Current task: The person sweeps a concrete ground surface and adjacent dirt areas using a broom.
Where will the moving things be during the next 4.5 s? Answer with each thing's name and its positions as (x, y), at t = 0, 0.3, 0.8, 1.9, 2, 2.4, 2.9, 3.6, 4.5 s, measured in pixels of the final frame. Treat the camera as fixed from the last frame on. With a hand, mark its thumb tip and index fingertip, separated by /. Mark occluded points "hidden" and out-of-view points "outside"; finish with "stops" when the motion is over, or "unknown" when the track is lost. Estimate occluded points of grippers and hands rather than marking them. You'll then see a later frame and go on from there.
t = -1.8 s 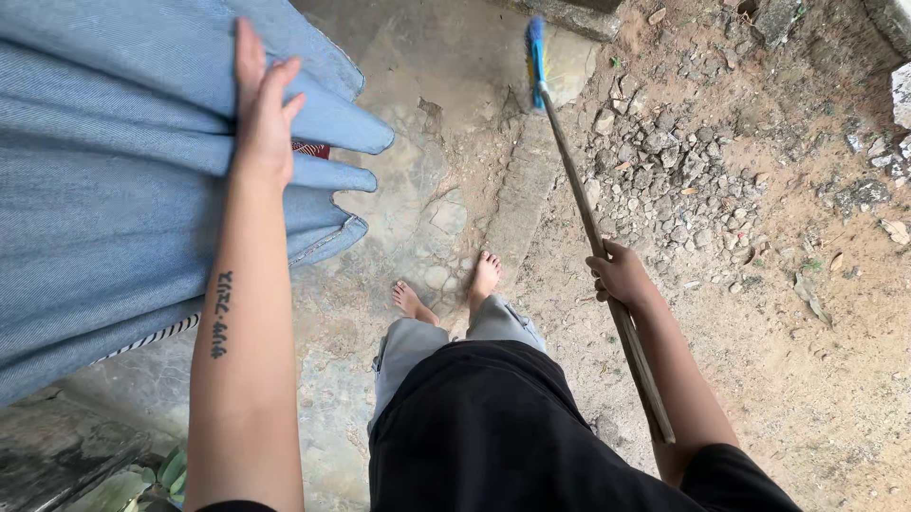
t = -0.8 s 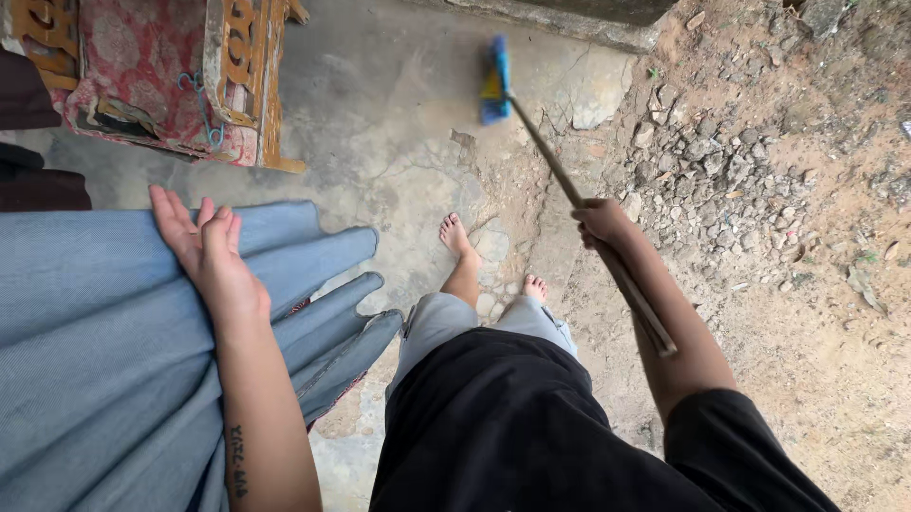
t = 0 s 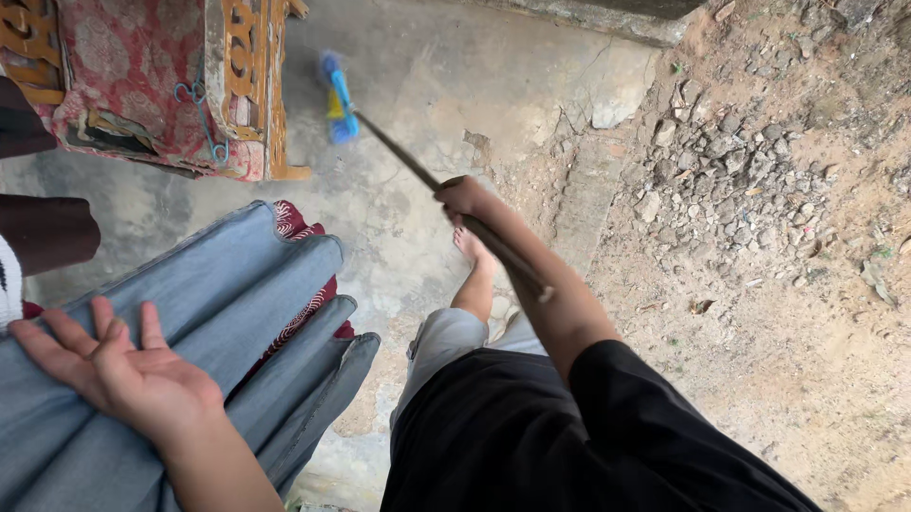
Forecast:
blue-headed broom with wooden handle: (420, 171) (601, 212) (463, 178) (600, 172) (692, 197) (551, 164) (590, 122) (494, 117) (369, 126)
blue denim skirt: (199, 334) (156, 386) (229, 287) (250, 353) (253, 362) (250, 407) (311, 325) (254, 336) (290, 379)
left hand: (123, 336)/(28, 326) (97, 310)/(20, 316) (29, 239)/(19, 206) unknown
right hand: (441, 198)/(441, 199) (617, 259)/(614, 248) (483, 212)/(483, 206) (612, 208)/(607, 203) (702, 249)/(701, 242) (581, 198)/(572, 191) (609, 153)/(598, 152) (529, 150)/(522, 148) (396, 139)/(403, 144)

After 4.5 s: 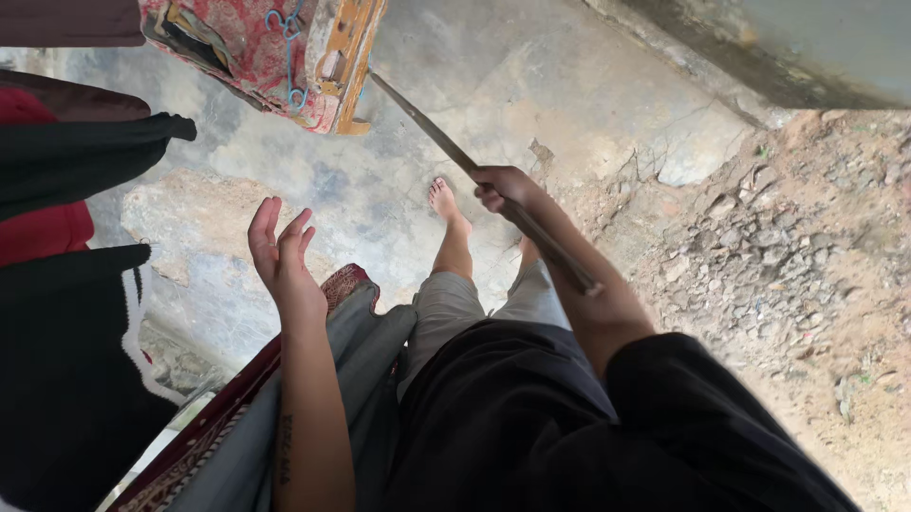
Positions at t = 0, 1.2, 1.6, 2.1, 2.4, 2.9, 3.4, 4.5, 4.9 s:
blue-headed broom with wooden handle: (458, 156) (559, 124) (726, 289) (516, 44) (568, 61) (724, 235) (673, 155) (598, 147) (675, 278)
blue denim skirt: (342, 398) (299, 362) (339, 302) hidden hidden hidden hidden hidden (509, 448)
left hand: (293, 228)/(270, 202) (463, 203)/(459, 167) (316, 158)/(294, 135) (598, 169)/(664, 123) (449, 29)/outside (448, 14)/outside (457, 65)/(457, 45) (383, 107)/(384, 93) (390, 95)/(390, 87)
right hand: (480, 177)/(485, 184) (580, 155)/(585, 169) (718, 343)/(711, 329) (528, 104)/(527, 89) (578, 113)/(573, 86) (720, 287)/(711, 259) (670, 207)/(667, 165) (601, 176)/(597, 175) (655, 303)/(648, 309)

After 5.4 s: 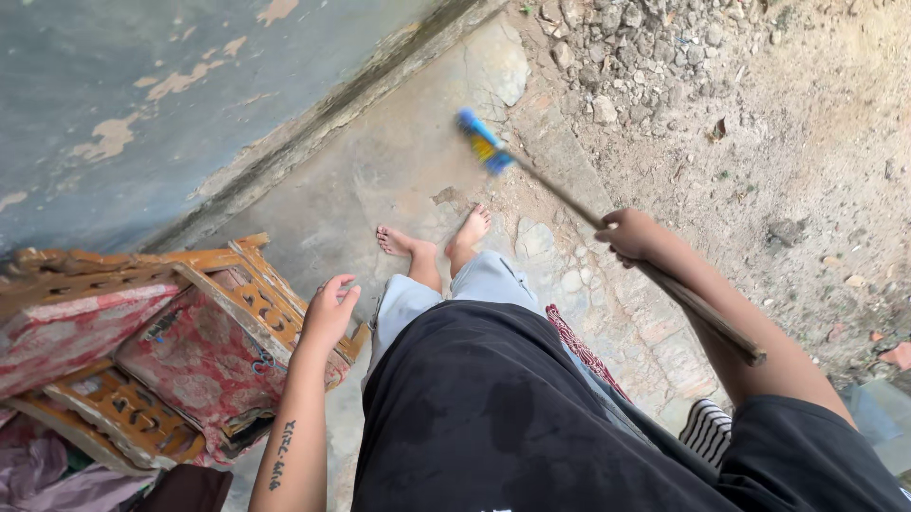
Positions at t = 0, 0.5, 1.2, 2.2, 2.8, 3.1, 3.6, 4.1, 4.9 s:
blue-headed broom with wooden handle: (591, 218) (597, 209) (753, 180) (605, 191) (531, 256) (431, 291) (453, 293) (504, 284) (711, 221)
left hand: (358, 290)/(352, 278) (590, 277)/(598, 238) (875, 229)/(836, 217) (669, 185)/(665, 147) (456, 348)/(467, 302) (471, 325)/(467, 296) (419, 357)/(417, 319) (550, 290)/(547, 252) (853, 170)/(820, 148)
right hand: (592, 239)/(595, 234) (607, 228)/(601, 217) (678, 182)/(676, 163) (553, 177)/(554, 190) (528, 223)/(519, 221) (407, 260)/(401, 265) (450, 258)/(449, 269) (473, 269)/(470, 279) (641, 224)/(641, 234)

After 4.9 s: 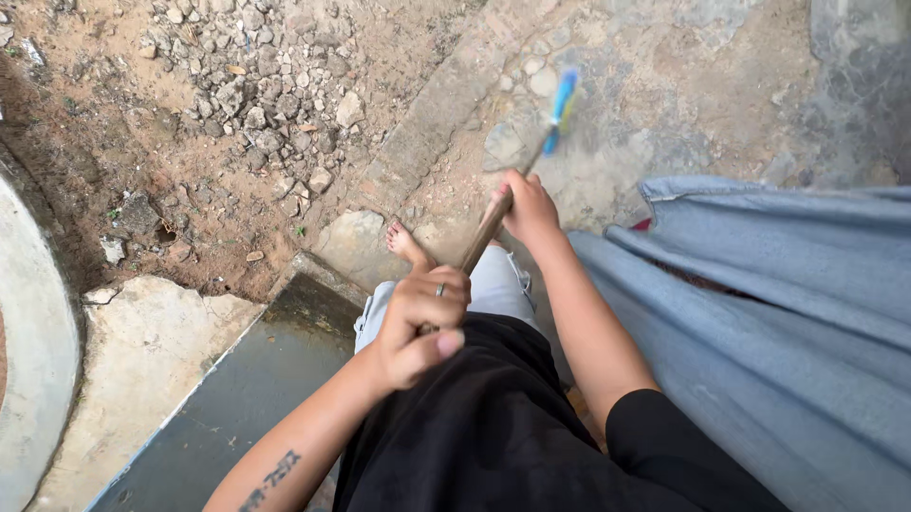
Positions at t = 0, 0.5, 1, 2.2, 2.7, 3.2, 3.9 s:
blue-headed broom with wooden handle: (492, 220) (515, 112) (671, 63) outside outside outside outside
left hand: (457, 350)/(432, 338) (637, 273)/(575, 282) (797, 115)/(743, 122) outside outside outside outside
right hand: (493, 194)/(503, 188) (474, 131)/(483, 122) (600, 95)/(604, 94) outside (883, 35)/(880, 53) outside outside

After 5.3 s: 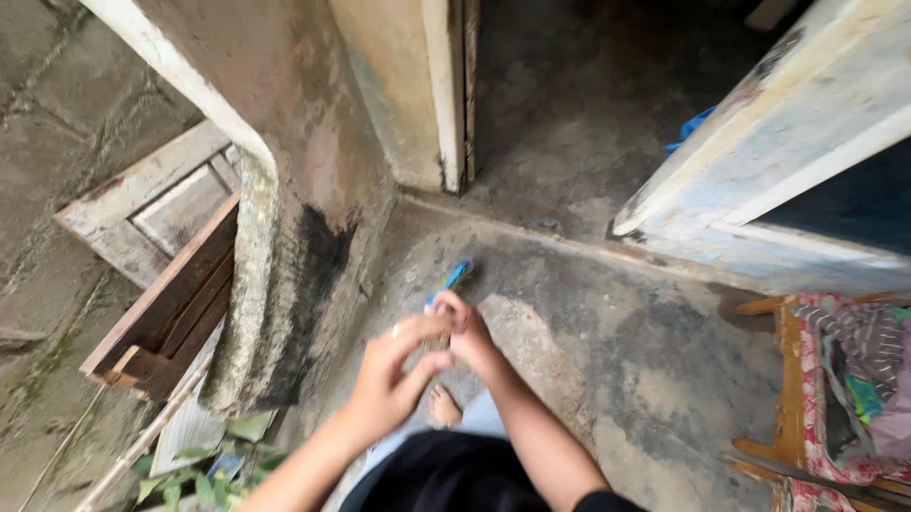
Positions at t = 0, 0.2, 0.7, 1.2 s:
blue-headed broom with wooden handle: (444, 306) (432, 251) (400, 130) (356, 44)
left hand: (449, 355)/(452, 328) (437, 241)/(426, 196) (429, 169)/(417, 162) (416, 92)/(415, 91)
right hand: (425, 314)/(436, 309) (414, 250)/(421, 243) (386, 130)/(394, 137) (375, 52)/(368, 50)

